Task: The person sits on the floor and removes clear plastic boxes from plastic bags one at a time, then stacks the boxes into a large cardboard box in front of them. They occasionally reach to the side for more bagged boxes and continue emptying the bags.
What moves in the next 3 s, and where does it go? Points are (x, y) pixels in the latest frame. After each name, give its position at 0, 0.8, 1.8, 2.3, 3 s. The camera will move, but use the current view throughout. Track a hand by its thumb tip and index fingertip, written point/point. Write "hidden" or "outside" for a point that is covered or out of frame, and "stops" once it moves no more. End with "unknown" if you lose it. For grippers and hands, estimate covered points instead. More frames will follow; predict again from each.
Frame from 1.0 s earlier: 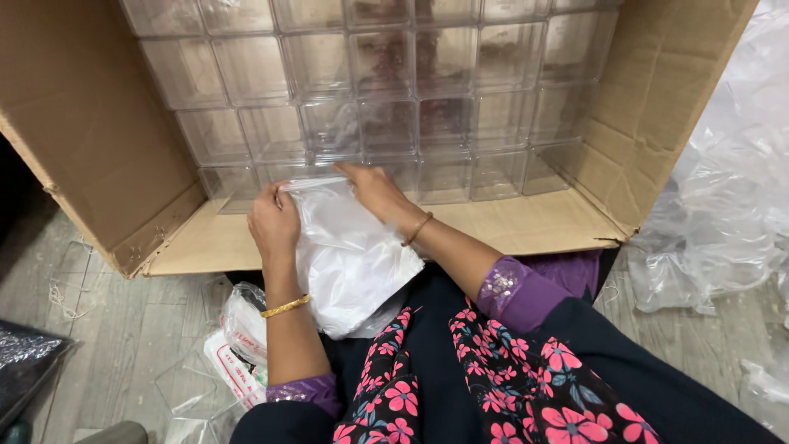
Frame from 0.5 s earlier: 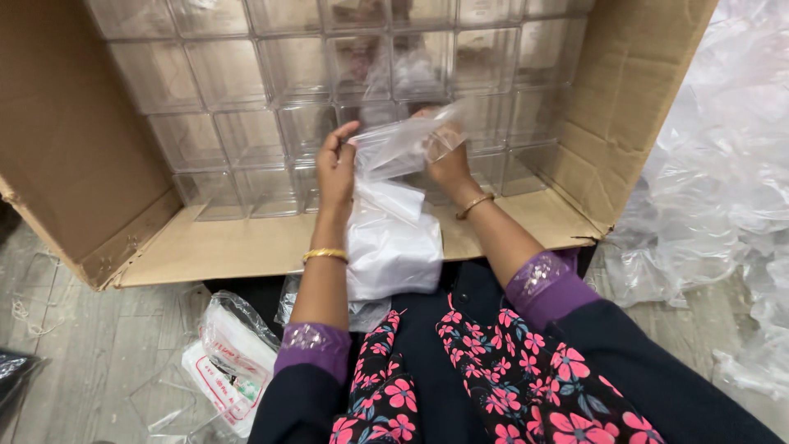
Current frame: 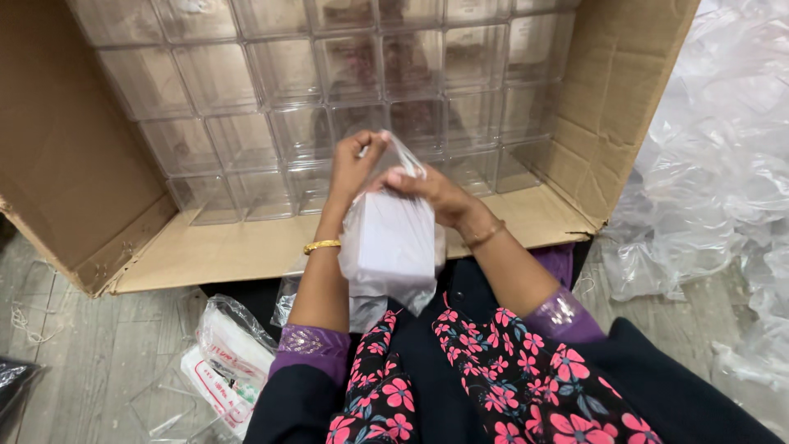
clear plastic box: (394, 228) (695, 77) hidden hidden hidden
thin clear plastic bag: (392, 222) (695, 73) hidden hidden hidden
bundle of whitish plastic bags: (392, 265) (395, 252) (398, 253) stops
left hand: (385, 139)/(387, 146) (378, 168)/(385, 169) (379, 171)/(385, 173) (382, 169)/(388, 170) (383, 168)/(390, 169)
right hand: (394, 178)/(378, 187) (742, 101)/(715, 90) (612, 77)/(702, 41) (575, 99)/(597, 46) (607, 86)/(689, 40)

